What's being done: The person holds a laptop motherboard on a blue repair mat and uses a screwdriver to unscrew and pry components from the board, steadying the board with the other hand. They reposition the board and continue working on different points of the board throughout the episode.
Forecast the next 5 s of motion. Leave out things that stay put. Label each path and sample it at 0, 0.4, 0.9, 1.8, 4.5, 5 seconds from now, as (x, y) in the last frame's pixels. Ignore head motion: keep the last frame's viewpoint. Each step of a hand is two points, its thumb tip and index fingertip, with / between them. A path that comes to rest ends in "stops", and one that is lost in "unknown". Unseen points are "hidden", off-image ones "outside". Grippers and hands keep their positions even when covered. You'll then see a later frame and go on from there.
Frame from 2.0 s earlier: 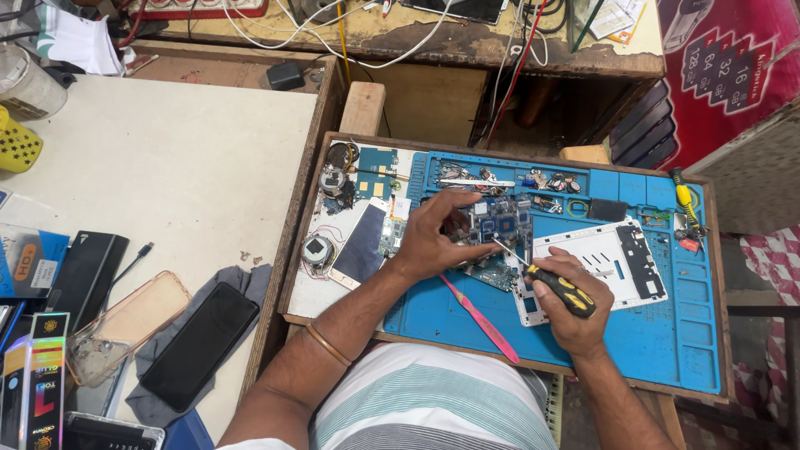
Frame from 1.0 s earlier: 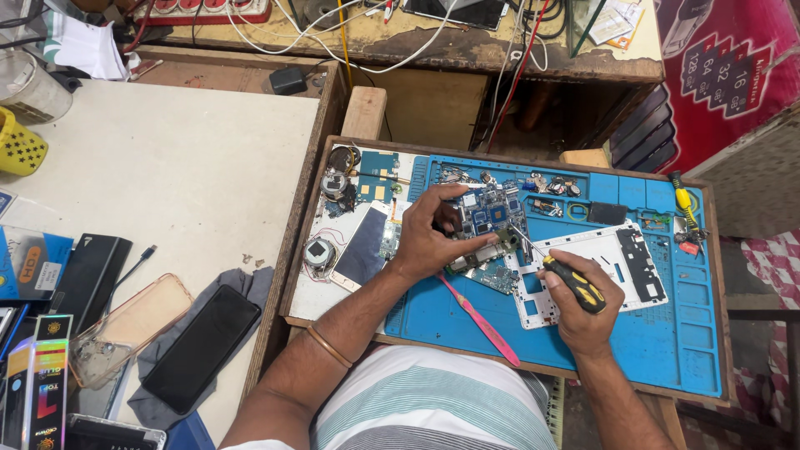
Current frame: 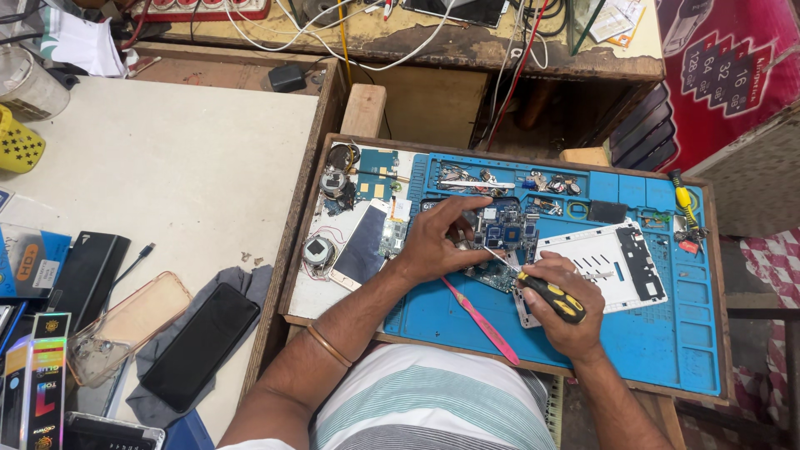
blue circuit board: (502, 230) (508, 238) (508, 239) (491, 217) (507, 239) (505, 235)
black and yellow screwdriver: (535, 284) (536, 279) (537, 282) (574, 266) (554, 272) (551, 270)
left hand: (497, 258)/(490, 199) (499, 268)/(497, 210) (499, 269)/(498, 210) (489, 243)/(467, 189) unknown
right hand: (527, 291)/(528, 269) (529, 290)/(530, 266) (530, 291)/(530, 268) (564, 274)/(570, 252) (534, 275)/(534, 260) (532, 270)/(530, 256)

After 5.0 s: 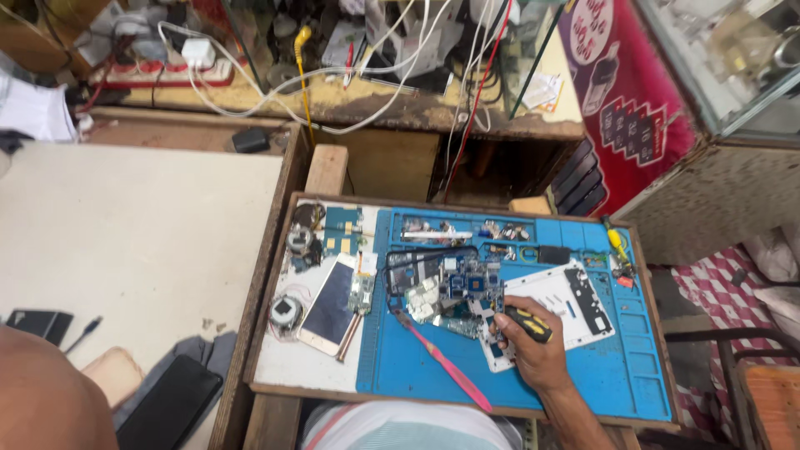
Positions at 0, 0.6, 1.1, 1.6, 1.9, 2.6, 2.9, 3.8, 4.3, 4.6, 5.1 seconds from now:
black and yellow screwdriver: (518, 316) (522, 312) (521, 311) (519, 309) (530, 311) (491, 323) (498, 324) (496, 321) (511, 320) (528, 309) (533, 302)
right hand: (500, 318)/(497, 304) (507, 314)/(502, 298) (507, 313)/(502, 297) (504, 310)/(499, 293) (513, 319)/(531, 289) (484, 333)/(487, 307) (491, 335)/(490, 310) (491, 332)/(490, 306) (510, 331)/(506, 308) (522, 319)/(523, 294) (532, 310)/(531, 288)

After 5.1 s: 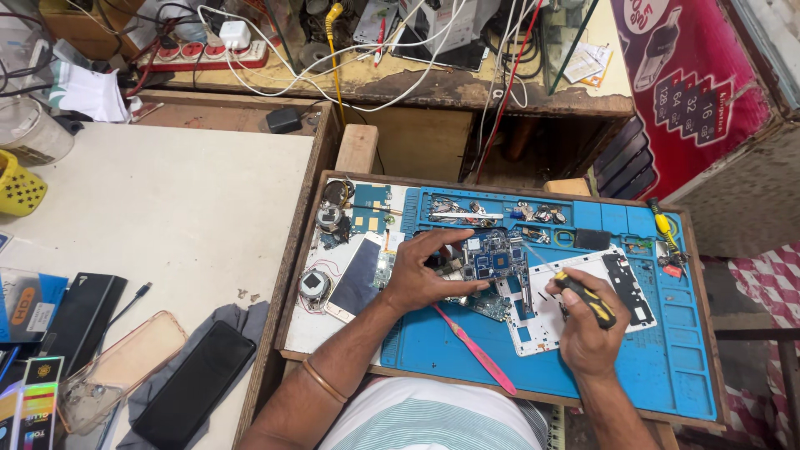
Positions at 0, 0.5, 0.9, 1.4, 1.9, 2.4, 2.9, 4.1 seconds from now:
blue circuit board: (494, 259) (499, 263) (501, 264) (504, 274) stops
black and yellow screwdriver: (571, 285) (551, 290) (554, 291) (553, 295) stops
left hand: (480, 289)/(472, 234) (483, 293)/(474, 235) (486, 291)/(480, 229) (490, 302)/(485, 239) (489, 302)/(480, 245) (490, 309)/(483, 246) (488, 307)/(485, 250) (488, 306)/(480, 245)
right hand: (570, 293)/(570, 270) (540, 295)/(538, 275) (538, 296)/(537, 275) (537, 299)/(537, 279) stops

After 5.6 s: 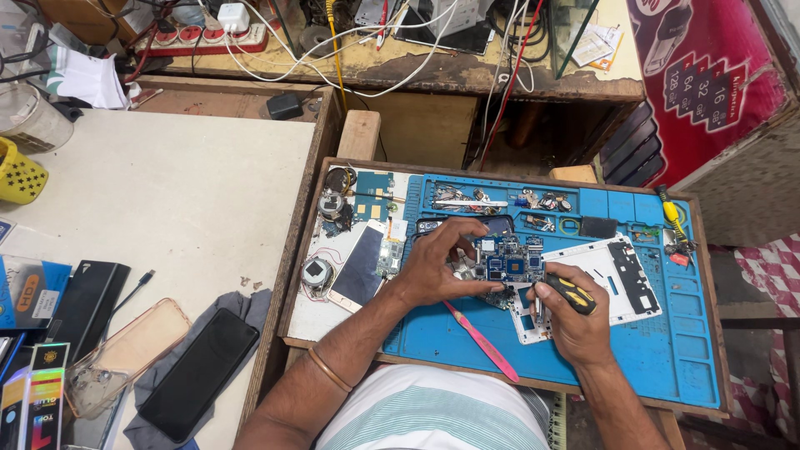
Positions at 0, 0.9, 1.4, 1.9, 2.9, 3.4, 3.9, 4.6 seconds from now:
blue circuit board: (508, 265) (507, 264) (506, 264) (504, 266) (497, 242) (503, 254) (503, 258) (511, 253)
black and yellow screwdriver: (559, 285) (559, 284) (559, 284) (557, 284) (569, 281) (521, 298) (529, 301) (554, 285)
left hand: (494, 293)/(484, 233) (495, 293)/(489, 232) (494, 294)/(483, 233) (495, 295)/(491, 232) (488, 271)/(477, 217) (491, 279)/(485, 226) (491, 282)/(485, 230) (487, 273)/(487, 221)
right hand: (542, 288)/(540, 268) (543, 289)/(540, 269) (542, 288)/(540, 269) (541, 287)/(537, 268) (549, 289)/(573, 266) (511, 304)/(520, 280) (521, 308)/(522, 284) (530, 285)/(528, 274)

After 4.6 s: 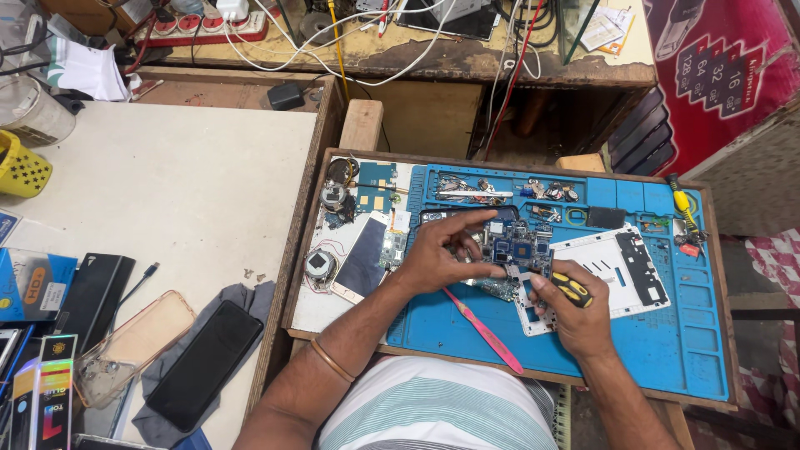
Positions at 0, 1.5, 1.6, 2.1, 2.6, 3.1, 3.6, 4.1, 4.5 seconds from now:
left hand: (491, 269)/(491, 216) (476, 240)/(487, 226) (477, 240)/(488, 226) (477, 240)/(489, 226) (477, 240)/(488, 226) (474, 237)/(486, 224) (489, 263)/(493, 217) (499, 283)/(495, 213) (500, 282)/(496, 214)
right hand: (536, 281)/(534, 271) (546, 277)/(540, 269) (546, 277)/(540, 268) (546, 276)/(541, 267) (545, 277)/(539, 268) (544, 276)/(539, 266) (550, 275)/(545, 264) stops

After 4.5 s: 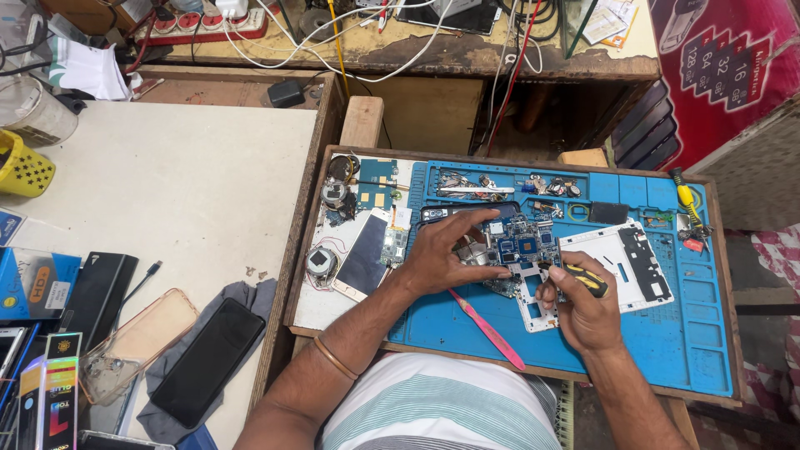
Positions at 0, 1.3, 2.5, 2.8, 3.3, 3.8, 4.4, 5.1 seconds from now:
black and yellow screwdriver: (574, 271) (532, 288) (588, 260) (567, 278) stops
left hand: (503, 279)/(499, 210) (498, 272)/(494, 213) (494, 269)/(488, 210) (496, 275)/(495, 212) (475, 235)/(483, 217) (475, 240)/(478, 231) stops
right hand: (557, 271)/(548, 260) (523, 296)/(529, 271) (578, 266)/(583, 246) (545, 276)/(545, 259) (548, 279)/(550, 262) (550, 279)/(550, 261) (551, 278)/(551, 260) (545, 279)/(545, 261)

